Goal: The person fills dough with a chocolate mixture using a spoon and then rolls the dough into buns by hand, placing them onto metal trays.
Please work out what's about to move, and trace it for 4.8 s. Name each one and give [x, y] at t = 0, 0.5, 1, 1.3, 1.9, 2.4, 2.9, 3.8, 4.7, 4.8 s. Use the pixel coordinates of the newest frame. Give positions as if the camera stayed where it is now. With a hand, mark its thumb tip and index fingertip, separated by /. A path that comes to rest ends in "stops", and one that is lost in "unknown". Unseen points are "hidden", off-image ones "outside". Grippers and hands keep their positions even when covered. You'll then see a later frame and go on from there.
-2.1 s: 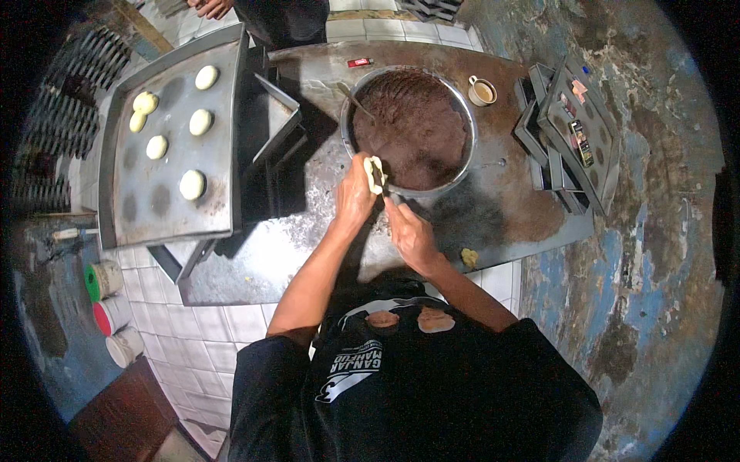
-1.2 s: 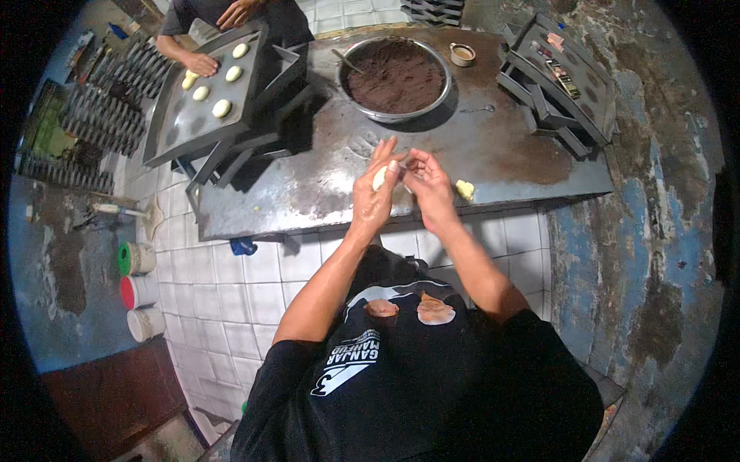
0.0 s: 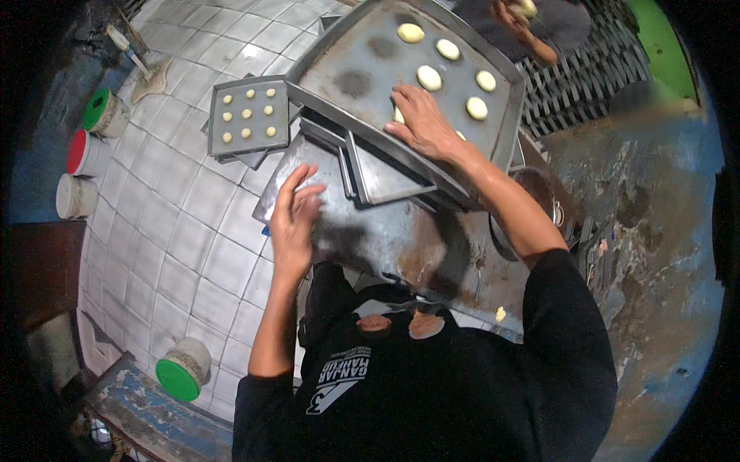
metal spoon: [475, 273] [475, 273] [475, 273] [475, 273] [475, 273] [475, 273] [475, 273] [475, 273] [506, 223] [513, 226]
pale dough piece: [409, 32] [409, 32] [409, 32] [418, 34] [441, 193] [436, 257] [483, 261] [441, 314] [480, 210] [487, 211]
pale dough piece: hidden [409, 20] [415, 24] [427, 28] [365, 112] [345, 103] [401, 50] stops
left hand: [314, 194]/[303, 165] [297, 193]/[294, 166] [352, 227]/[353, 204] [314, 258]/[315, 242] [389, 204]/[380, 185] [337, 75]/[341, 66] [467, 139]/[463, 115] [445, 312]/[447, 299] [486, 222]/[486, 204] [493, 222]/[493, 205]
right hand: [392, 121]/[397, 96] [416, 21]/[415, 24] [443, 39]/[446, 38] [410, 32]/[419, 35] [441, 203]/[451, 179] [442, 260]/[443, 238] [481, 269]/[494, 256] [453, 319]/[454, 314] [509, 232]/[502, 234] [514, 235]/[508, 233]

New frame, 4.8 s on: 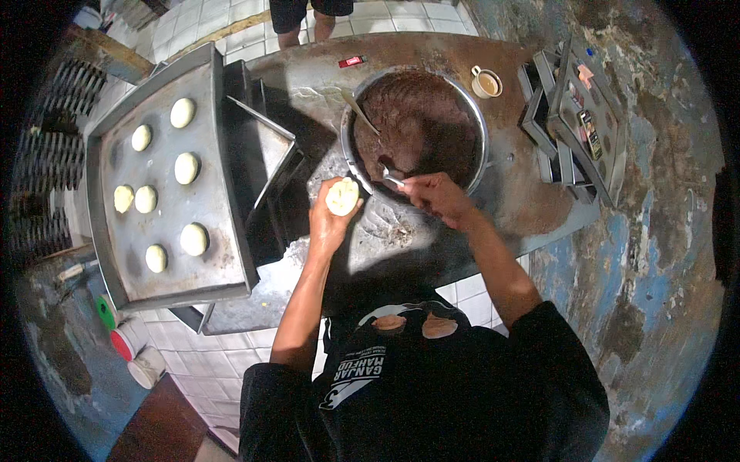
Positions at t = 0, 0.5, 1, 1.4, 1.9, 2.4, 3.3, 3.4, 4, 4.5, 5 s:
metal spoon: [394, 180] [415, 239] hidden hidden hidden hidden hidden hidden [414, 249] stops
large metal baking tray: [165, 185] [165, 185] [165, 185] [165, 185] [165, 185] [165, 185] [165, 185] [165, 185] [165, 185] [165, 185] [143, 174]
pale dough piece: [341, 196] [367, 218] [439, 305] [440, 333] [362, 384] [201, 358] [135, 276] [129, 265] stops
left hand: [360, 201]/[343, 182] [381, 228]/[371, 210] [461, 304]/[451, 291] [459, 336]/[452, 311] [383, 377]/[367, 347] [173, 372]/[171, 332] [173, 364]/[167, 353] [174, 363]/[167, 350] [249, 357]/[246, 344] [225, 361]/[208, 353] [129, 280]/[121, 264]
right hand: [402, 192]/[396, 191] [422, 248]/[424, 227] [458, 309]/[453, 302] [454, 328]/[448, 320] [378, 388]/[361, 379] [185, 366]/[189, 359] [122, 259]/[117, 221] [105, 262]/[111, 227] [324, 316]/[325, 302] [249, 309]/[250, 285] [217, 320]/[222, 308]

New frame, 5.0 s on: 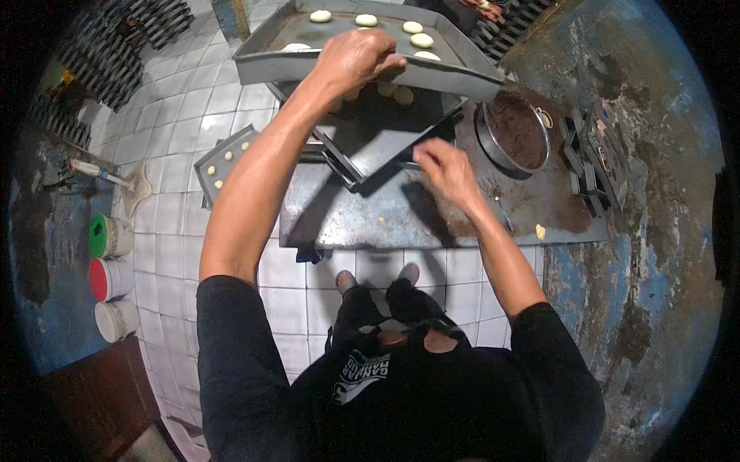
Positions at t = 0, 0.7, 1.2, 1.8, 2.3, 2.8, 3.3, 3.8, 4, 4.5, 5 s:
metal spoon: [502, 211] [502, 211] [502, 211] [502, 211] [493, 211] [497, 187] [501, 156] [503, 139] [505, 148] hidden hidden
large metal baking tray: [368, 46] [372, 63] [372, 65] [372, 65] [372, 65] [372, 65] [372, 65] [372, 65] [372, 65] [372, 65] hidden
pale dough piece: hidden [433, 195] [512, 231] [490, 250] [488, 169] [477, 152] [490, 145] [473, 148] [493, 142] [513, 190] [541, 225]
left hand: [403, 62]/[384, 56] [391, 121]/[374, 117] [509, 218]/[508, 226] [495, 250]/[494, 243] [499, 180]/[493, 166] [485, 159]/[478, 147] [487, 148]/[486, 134] [480, 153]/[473, 142] [498, 147]/[492, 134] [520, 200]/[512, 184] [557, 221]/[550, 208]
right hand: [420, 157]/[421, 154] [438, 197]/[449, 176] [512, 241]/[515, 230] [503, 249]/[501, 242] [496, 225]/[497, 221] [501, 163]/[500, 166] [508, 175]/[504, 164] [512, 149]/[508, 154] [511, 164]/[509, 156] [525, 181]/[525, 168] [546, 223]/[545, 213]

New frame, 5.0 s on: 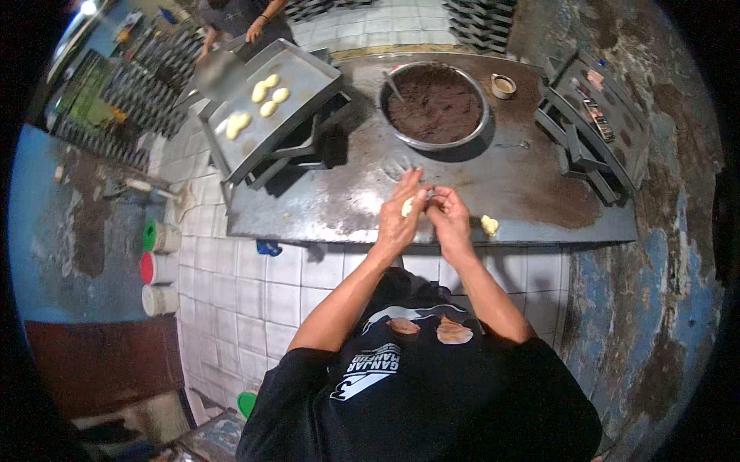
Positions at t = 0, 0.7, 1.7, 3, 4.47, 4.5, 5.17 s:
metal spoon: hidden hidden hidden hidden [421, 184] [422, 185] [402, 124]
pale dough piece: [409, 206] [337, 222] [341, 148] [324, 101] [301, 91] stops
pale dough piece: [281, 95] [281, 95] [281, 95] [281, 95] [379, 219] [375, 213] [367, 159]
left hand: [428, 197]/[423, 182] [357, 219]/[338, 180] [315, 140]/[338, 128] [228, 158]/[227, 150] [384, 217]/[385, 202] [384, 212]/[384, 196] [374, 142]/[367, 130]
right hand: [427, 204]/[430, 191] [341, 214]/[327, 187] [309, 145]/[311, 140] [288, 96]/[293, 85] [422, 195]/[425, 190] [425, 195]/[427, 189] [406, 130]/[407, 136]

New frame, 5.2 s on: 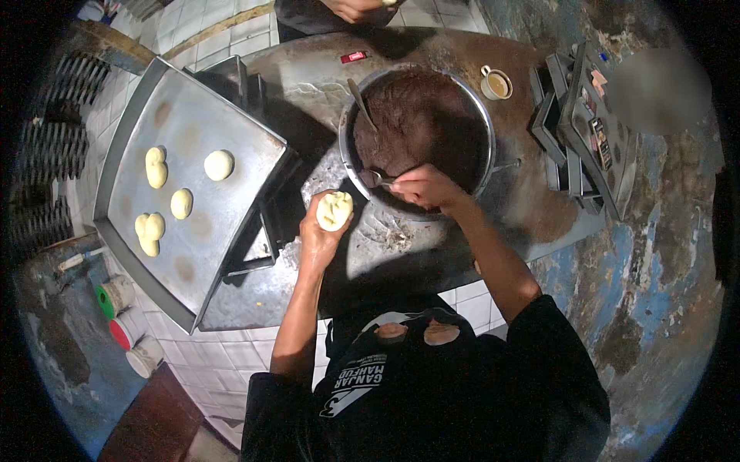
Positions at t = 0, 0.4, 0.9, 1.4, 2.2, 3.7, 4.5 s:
metal spoon: [387, 181] [377, 204] [383, 175] [410, 241] [428, 233] stops
pale dough piece: [334, 210] [362, 185] [331, 204] [353, 214] [434, 303] [245, 321] [180, 269]
left hand: [352, 214]/[338, 196] [354, 193]/[347, 177] [350, 211]/[334, 193] [369, 235]/[355, 215] [462, 326]/[457, 302] [223, 359]/[211, 323] [193, 358]/[179, 344]
right hand: [396, 193]/[396, 197] [399, 230]/[388, 217] [396, 190]/[392, 197] [419, 249]/[417, 234] [455, 317]/[450, 309] [228, 336]/[229, 330] [159, 224]/[164, 209]

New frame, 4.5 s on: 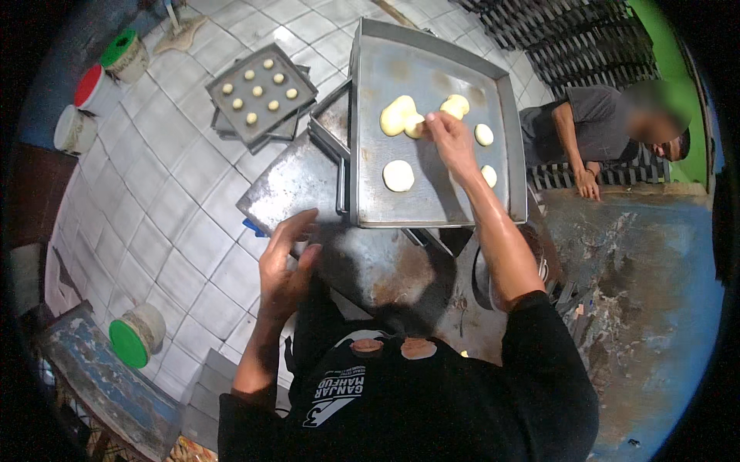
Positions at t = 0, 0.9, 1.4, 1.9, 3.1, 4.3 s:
metal spoon: [461, 315] [461, 315] [461, 311] [497, 275] hidden [496, 384]
pale dough piece: [415, 126] [451, 375] [439, 340] [473, 274] [477, 332] [460, 398]
left hand: [320, 245]/[314, 214] [458, 350]/[452, 346] [436, 345]/[440, 329] [465, 282]/[473, 260] [473, 341]/[478, 320] [460, 383]/[463, 355]
right hand: [417, 129]/[416, 124] [452, 369]/[454, 359] [453, 319]/[457, 315] [487, 288]/[487, 285] [480, 339]/[487, 325] [469, 389]/[479, 376]

